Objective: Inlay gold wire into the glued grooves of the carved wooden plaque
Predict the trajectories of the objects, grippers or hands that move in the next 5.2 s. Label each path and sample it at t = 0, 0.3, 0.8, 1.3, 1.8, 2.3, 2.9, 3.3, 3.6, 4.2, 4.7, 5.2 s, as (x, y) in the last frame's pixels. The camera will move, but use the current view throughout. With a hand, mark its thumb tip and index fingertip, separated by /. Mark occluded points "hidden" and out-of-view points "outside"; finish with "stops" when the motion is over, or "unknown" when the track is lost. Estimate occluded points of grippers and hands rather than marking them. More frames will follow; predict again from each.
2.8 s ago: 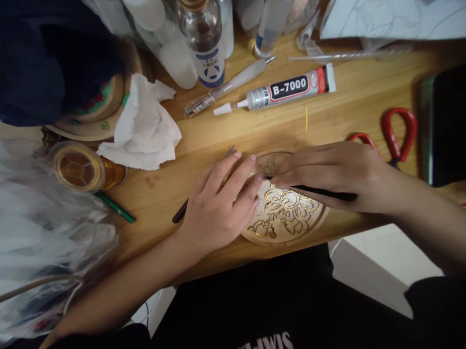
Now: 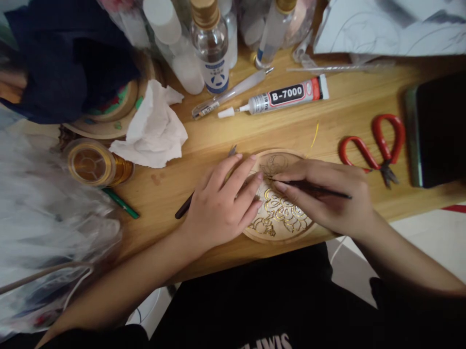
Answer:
black tweezers: (309, 185) (308, 184) (310, 177) (311, 169) (311, 170) (356, 150) (317, 190) stops
thin gold wire strand: (313, 144) (309, 144) (304, 134) (297, 124) (293, 122) (297, 122) (302, 134) (299, 134) (299, 132) (300, 134) (302, 134) (305, 133)
left hand: (258, 199)/(261, 178) (259, 202)/(259, 177) (261, 201)/(260, 176) (260, 200)/(260, 176) (261, 199)/(260, 175) (259, 200)/(260, 177) (262, 203)/(261, 177) (261, 203)/(260, 177) (261, 202)/(260, 177) (261, 202)/(260, 178) (258, 201)/(261, 179) (256, 199)/(260, 167)
right hand: (279, 187)/(277, 186) (279, 187)/(276, 185) (287, 187)/(279, 187) (293, 179)/(279, 183) (300, 175)/(286, 187) (303, 167)/(301, 160) (288, 188)/(281, 186) stops

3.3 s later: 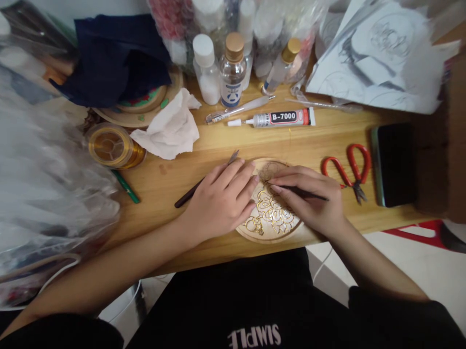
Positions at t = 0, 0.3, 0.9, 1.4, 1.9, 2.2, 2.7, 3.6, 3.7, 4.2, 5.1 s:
black tweezers: (297, 191) (299, 192) (298, 191) (298, 191) (299, 191) (299, 190) (300, 189) (287, 196) (285, 197) (305, 197) (289, 200)
thin gold wire strand: (291, 145) (291, 144) (291, 145) (293, 145) (294, 145) (294, 145) (294, 146) (297, 159) (297, 162) stops
left hand: (254, 201)/(256, 179) (255, 200)/(256, 179) (254, 200)/(256, 179) (252, 199)/(257, 180) (250, 196)/(257, 168) (254, 202)/(260, 179) (260, 211)/(260, 180) stops
right hand: (275, 189)/(269, 186) (275, 189)/(270, 186) (275, 190)/(270, 188) (276, 190)/(271, 188) (276, 191)/(270, 187) (276, 190)/(270, 187) (277, 188)/(273, 187) (271, 187)/(267, 190) (269, 187)/(265, 190) (279, 186)/(280, 188) (271, 191)/(267, 193)

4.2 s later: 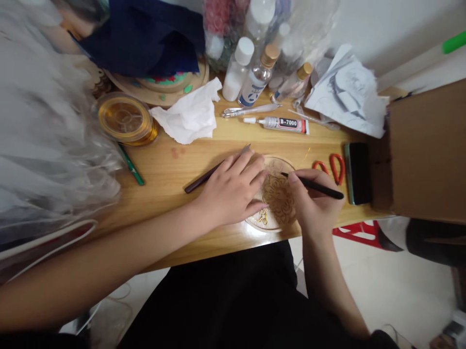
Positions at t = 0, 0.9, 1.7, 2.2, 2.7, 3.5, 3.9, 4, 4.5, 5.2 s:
black tweezers: (312, 184) (298, 187) (326, 191) (329, 189) (328, 190) (326, 188) (328, 190) (331, 191) (334, 197) (312, 193)
right hand: (289, 176)/(289, 178) (282, 180)/(279, 181) (306, 182)/(309, 178) (311, 180)/(317, 175) (307, 181)/(315, 172) (308, 181)/(313, 174) (309, 181)/(313, 175) (313, 180)/(317, 174) (319, 189)/(322, 180) (297, 188)/(298, 184)

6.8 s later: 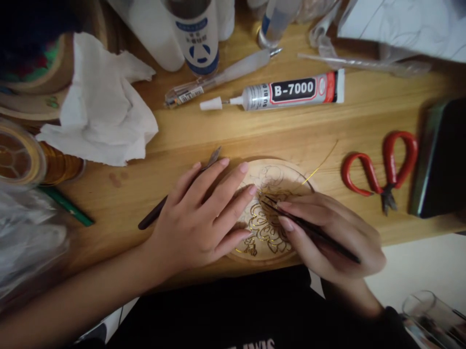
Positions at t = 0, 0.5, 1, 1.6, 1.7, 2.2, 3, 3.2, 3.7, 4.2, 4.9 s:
black tweezers: (311, 229) (308, 230) (316, 233) (307, 235) (307, 236) (334, 205) (336, 219) (336, 219) hidden hidden hidden
red-handled scissors: (382, 174) (382, 174) (382, 174) (382, 174) (382, 174) (382, 174) (404, 183) hidden (340, 292) (324, 281) (305, 239)
thin gold wire strand: (316, 171) (316, 171) (320, 172) (321, 174) (323, 175) (332, 189) (332, 189) hidden hidden hidden hidden
right hand: (280, 221)/(281, 209) (279, 222)/(279, 211) (284, 222)/(282, 211) (281, 221)/(270, 215) (280, 223)/(271, 217) (337, 210)/(322, 192) (387, 196)/(410, 201) unknown

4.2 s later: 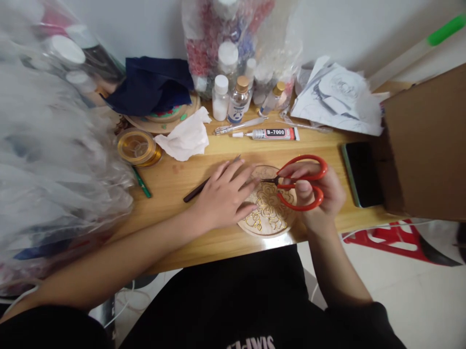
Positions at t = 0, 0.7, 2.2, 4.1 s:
red-handled scissors: (294, 182) (284, 168) (273, 160) hidden
right hand: (296, 183)/(291, 182) (289, 150)/(274, 172) (264, 146)/(264, 164) unknown

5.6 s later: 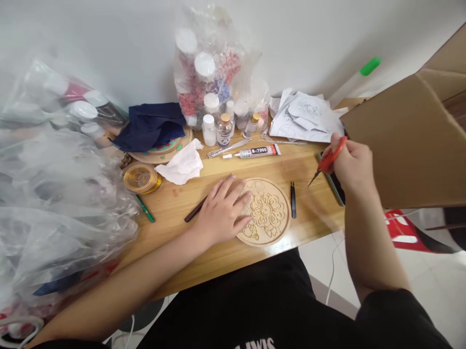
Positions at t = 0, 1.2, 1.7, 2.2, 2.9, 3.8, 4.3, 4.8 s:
black tweezers: (293, 200) (293, 200) (321, 203) (278, 195) (272, 194) stops
red-handled scissors: (328, 161) (311, 179) stops
right hand: (324, 138)/(323, 159) (291, 196)/(298, 187) (322, 190)/(315, 184) (267, 198)/(264, 188) (260, 196)/(257, 191) stops

